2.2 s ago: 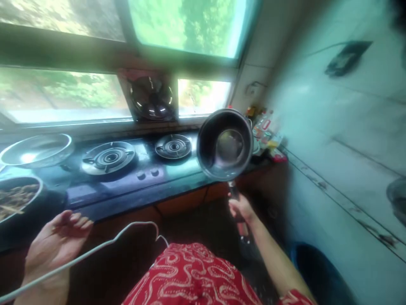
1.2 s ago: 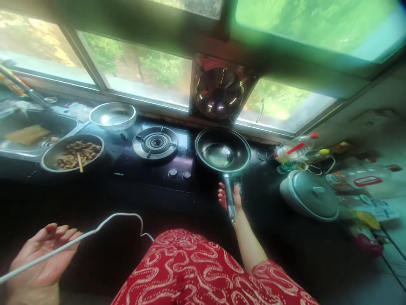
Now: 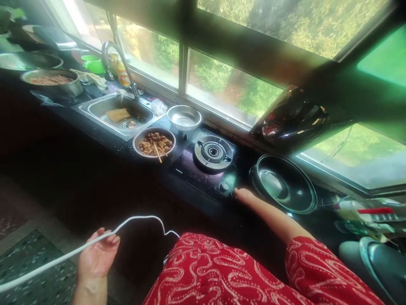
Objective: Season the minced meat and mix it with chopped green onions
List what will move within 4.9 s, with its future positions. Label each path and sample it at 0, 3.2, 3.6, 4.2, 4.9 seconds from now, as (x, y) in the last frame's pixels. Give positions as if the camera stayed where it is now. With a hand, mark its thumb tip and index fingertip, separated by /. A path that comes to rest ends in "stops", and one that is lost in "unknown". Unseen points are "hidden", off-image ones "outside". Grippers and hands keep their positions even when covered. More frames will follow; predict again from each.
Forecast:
black frying pan: (284, 184) (280, 181) (296, 195) hidden hidden
round stove knob: (233, 193) (242, 203) (242, 203) hidden hidden
right hand: (237, 198)/(235, 192) (289, 223)/(289, 216) (296, 230)/(294, 220) (78, 228)/(95, 222) (34, 126)/(45, 132)

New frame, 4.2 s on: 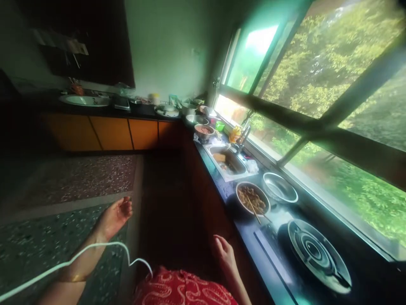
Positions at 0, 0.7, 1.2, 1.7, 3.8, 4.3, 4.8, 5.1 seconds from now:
left hand: (125, 202)/(127, 200) (167, 138)/(169, 137) (188, 122)/(189, 122) (203, 130)/(204, 131) (197, 133)/(202, 134) unknown
right hand: (217, 240)/(213, 240) (203, 154)/(201, 158) (200, 138)/(199, 140) (209, 135)/(209, 137) (210, 134)/(207, 135) stops

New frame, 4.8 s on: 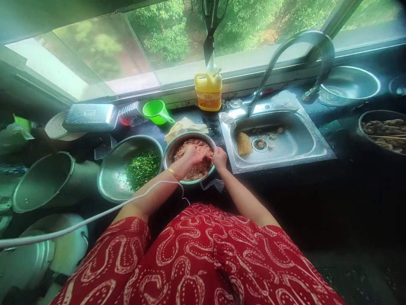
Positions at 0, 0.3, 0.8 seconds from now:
left hand: (197, 146)/(206, 144) (207, 165)/(210, 162) (189, 172)/(193, 172)

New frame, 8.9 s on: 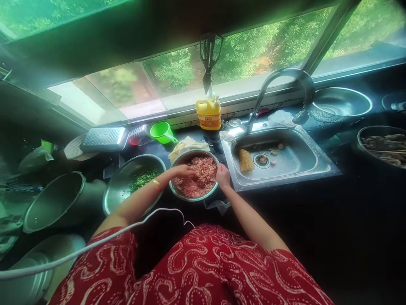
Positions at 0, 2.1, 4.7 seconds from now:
left hand: (195, 174)/(195, 177) (203, 189)/(208, 188) (192, 181)/(190, 174)

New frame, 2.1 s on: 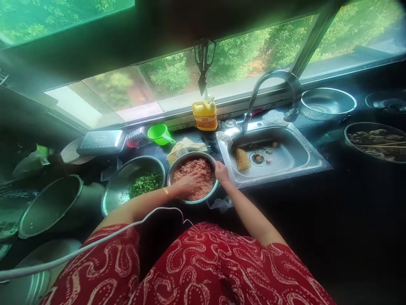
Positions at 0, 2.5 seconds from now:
left hand: (201, 188)/(206, 187) (190, 180)/(188, 174)

